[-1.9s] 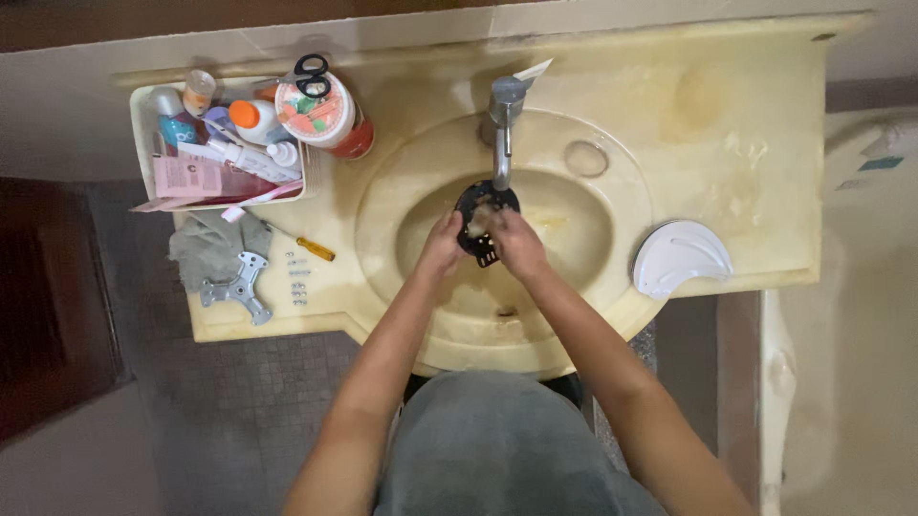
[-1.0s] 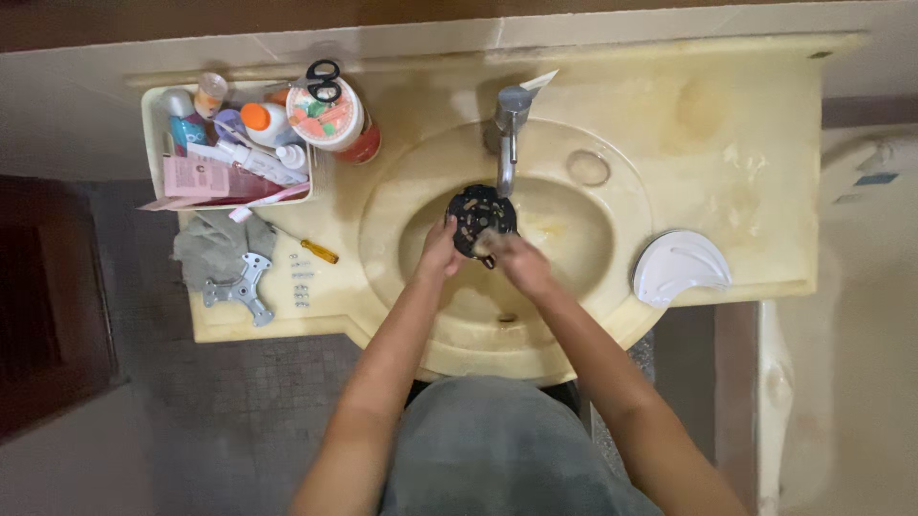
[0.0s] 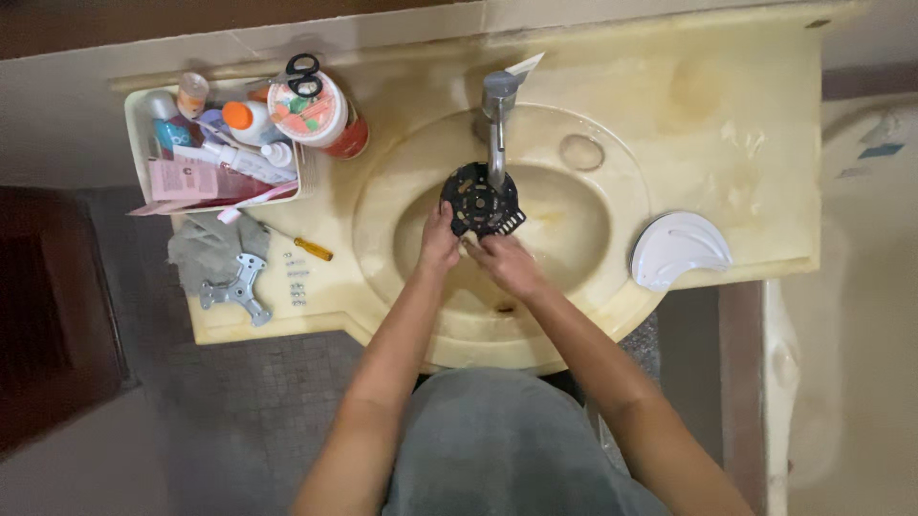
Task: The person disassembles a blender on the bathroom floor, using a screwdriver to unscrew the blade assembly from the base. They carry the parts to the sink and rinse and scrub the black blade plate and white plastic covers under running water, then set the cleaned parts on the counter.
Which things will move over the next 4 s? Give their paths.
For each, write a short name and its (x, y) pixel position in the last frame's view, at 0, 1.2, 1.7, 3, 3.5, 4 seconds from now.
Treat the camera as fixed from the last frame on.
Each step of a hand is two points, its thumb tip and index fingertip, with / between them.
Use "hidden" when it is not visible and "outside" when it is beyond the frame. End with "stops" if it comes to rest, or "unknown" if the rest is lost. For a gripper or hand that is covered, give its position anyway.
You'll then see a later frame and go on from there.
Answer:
black round slotted plate: (480, 201) (479, 205) (480, 196) (473, 214) (490, 219) (483, 217)
small beige scrubbing sponge: (472, 241) (471, 232) (469, 216) (476, 224) (522, 194) (524, 189)
left hand: (448, 187)/(459, 175) (448, 210)/(453, 198) (452, 192)/(462, 182) (423, 198)/(478, 197) (465, 205)/(460, 199) (451, 200)/(460, 203)
right hand: (481, 263)/(466, 244) (477, 243)/(464, 229) (467, 234)/(456, 212) (472, 249)/(474, 222) (519, 195)/(516, 200) (516, 199)/(519, 184)

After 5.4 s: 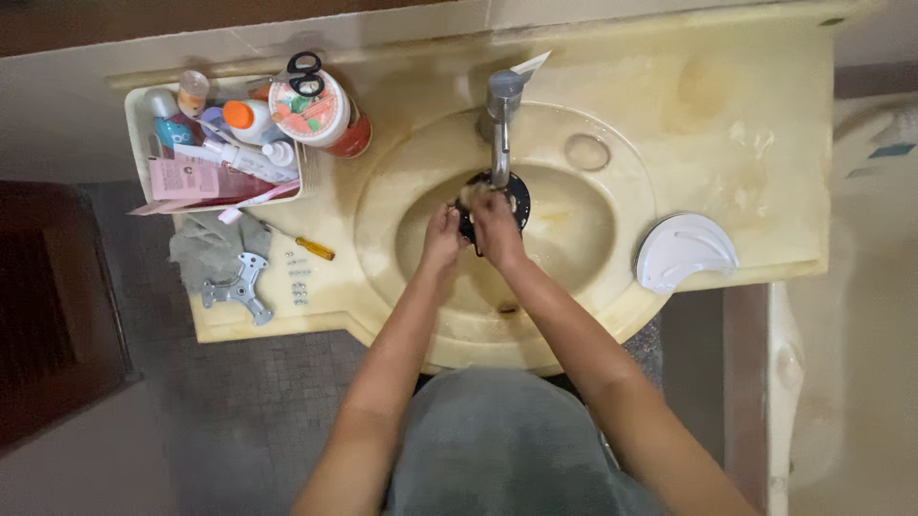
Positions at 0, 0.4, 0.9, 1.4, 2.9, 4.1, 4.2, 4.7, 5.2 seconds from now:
black round slotted plate: (495, 205) (472, 201) (471, 207) (489, 207) (500, 250) (732, 158) stops
white crescent plastic piece: (686, 248) (686, 248) (686, 248) (686, 248) (686, 248) (686, 248) (686, 248) (686, 248) (642, 245)
small beige scrubbing sponge: (473, 193) (495, 221) (479, 239) (475, 216) (525, 237) (677, 178) (673, 179) (674, 186) (641, 239)
left hand: (459, 199)/(467, 190) (438, 188)/(441, 174) (432, 199)/(437, 191) (458, 197)/(464, 200) (471, 184)/(496, 198) (628, 170)/(613, 166) (629, 172)/(616, 166) (610, 175)/(599, 147) (555, 232)/(541, 222)
right hand: (470, 206)/(465, 188) (499, 238)/(486, 226) (488, 259)/(473, 246) (478, 234)/(467, 217) (510, 229)/(519, 223) (663, 169)/(681, 149) (660, 173)/(677, 154) (660, 182)/(679, 164) (619, 245)/(640, 237)

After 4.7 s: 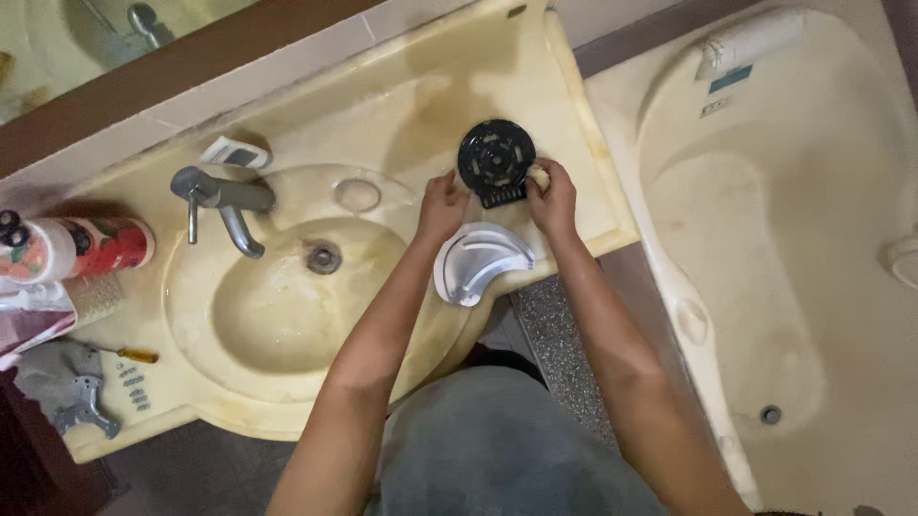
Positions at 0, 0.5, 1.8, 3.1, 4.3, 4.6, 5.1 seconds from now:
white crescent plastic piece: (480, 258) (480, 253) (446, 252) (357, 243) (340, 255) (312, 254) (317, 255)
small beige scrubbing sponge: (538, 175) (535, 231) (537, 209) (360, 241) (359, 278) (356, 271) (363, 278)
left hand: (472, 183)/(456, 159) (453, 247)/(438, 241) (434, 225)/(437, 224) (374, 245)/(383, 232) (345, 252)/(368, 244) (329, 237)/(371, 231) (337, 243)/(366, 236)
right hand: (523, 175)/(535, 153) (514, 243)/(535, 228) (508, 211)/(519, 208) (356, 241)/(361, 248) (353, 281)/(379, 287) (354, 286)/(355, 277) (358, 290)/(360, 288)

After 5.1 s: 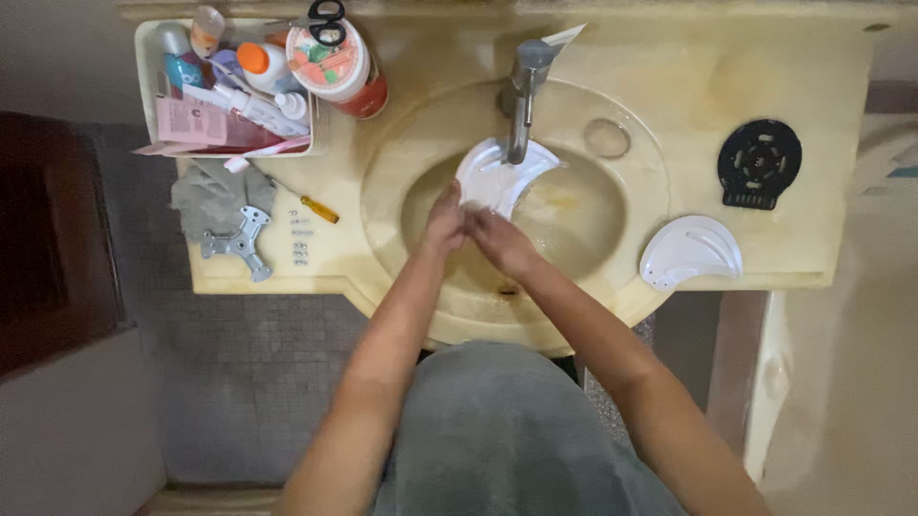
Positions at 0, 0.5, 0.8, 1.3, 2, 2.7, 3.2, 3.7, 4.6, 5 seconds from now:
white crescent plastic piece: (501, 176) (493, 171) (479, 200) (473, 193) (479, 193) (494, 200) stops
small beige scrubbing sponge: (472, 214) (473, 214) (521, 170) (498, 181) (533, 165) (522, 168) (522, 164) (517, 166) (528, 163) (531, 155)
left hand: (459, 169)/(483, 174) (468, 181)/(475, 174) (456, 195)/(460, 185) (448, 187)/(449, 179) (454, 188)/(457, 177) (475, 189)/(477, 176) (485, 193)/(489, 178) (485, 190)/(490, 177) (486, 187)/(497, 180) (482, 195)/(491, 183)
right hand: (466, 223)/(462, 222) (471, 222)/(474, 221) (513, 178)/(512, 174) (500, 191)/(500, 183) (526, 169)/(528, 152) (511, 174)/(509, 160) (516, 169)/(516, 152) (508, 167)/(503, 159) (504, 162)/(506, 161) (517, 168)/(519, 155)

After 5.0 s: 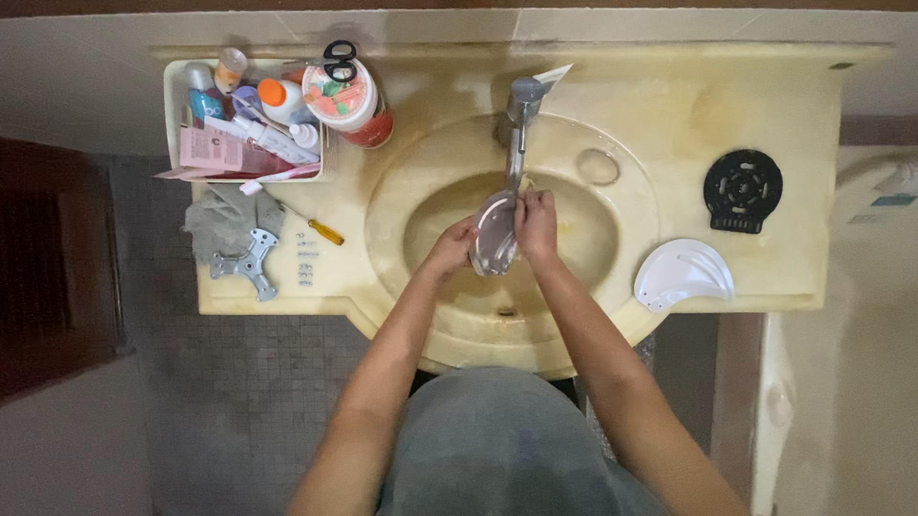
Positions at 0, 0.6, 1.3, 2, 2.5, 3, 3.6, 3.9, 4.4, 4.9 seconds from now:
white crescent plastic piece: (495, 232) (499, 200) (481, 203) (476, 198) (471, 211) (465, 215) (471, 217) (473, 221) (468, 223) (483, 223)
small beige scrubbing sponge: (528, 185) (465, 215) (480, 242) (491, 264) (504, 219) (482, 254) (494, 221) (519, 194) (521, 192) (491, 204)
left hand: (481, 223)/(490, 211) (434, 187)/(489, 198) (454, 196)/(473, 192) (442, 195)/(443, 190) (442, 198)/(436, 194) (437, 199)/(437, 198) (443, 211)/(449, 218) (444, 210)/(450, 212) (439, 210)/(441, 209) (481, 228)/(482, 205)
right hand: (515, 196)/(516, 185) (461, 231)/(455, 212) (486, 254)/(478, 240) (504, 267)/(487, 253) (501, 226)/(501, 216) (492, 256)/(470, 242) (504, 239)/(491, 221) (519, 208)/(516, 188) (516, 205)/(518, 192) (482, 211)/(486, 192)

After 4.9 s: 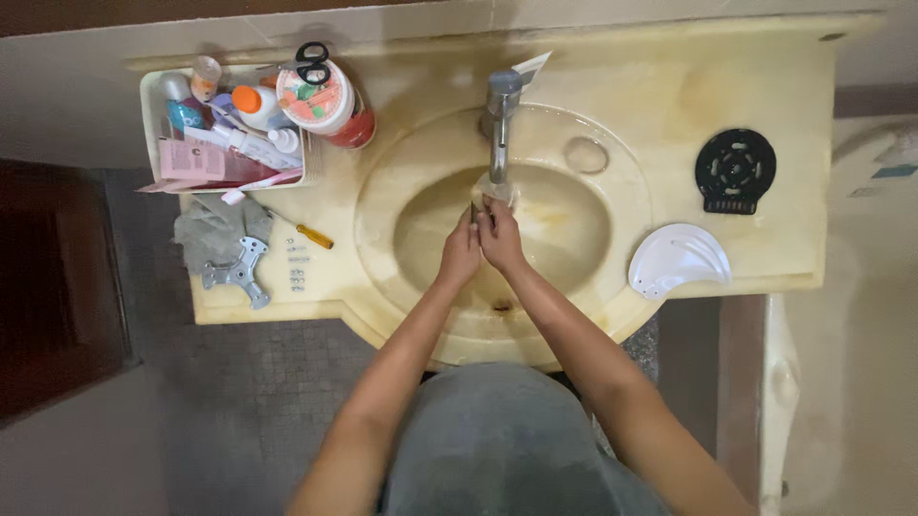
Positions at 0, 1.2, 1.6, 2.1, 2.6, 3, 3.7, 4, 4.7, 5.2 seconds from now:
white crescent plastic piece: (478, 218) (490, 234) (488, 231) (492, 236) (495, 237) (487, 219) (503, 219) (505, 218) (506, 211) (505, 207)
small beige scrubbing sponge: (485, 198) (501, 198) (481, 209) (492, 201) (524, 186) (488, 191) (492, 193) (491, 196) (465, 225) (466, 226)
left hand: (476, 223)/(476, 199) (477, 235)/(478, 215) (470, 228)/(474, 210) (477, 230)/(480, 214) (476, 229)/(475, 214) (465, 199)/(480, 198) (468, 194)/(491, 199) (458, 202)/(495, 203) (426, 200)/(481, 207) (462, 203)/(477, 189)
right hand: (476, 206)/(479, 186) (505, 215)/(499, 205) (484, 224)/(470, 208) (497, 208)/(493, 199) (517, 201)/(519, 179) (498, 204)/(488, 185) (492, 208)/(490, 199) (490, 215)/(489, 196) (466, 248)/(458, 221) (463, 248)/(461, 237)

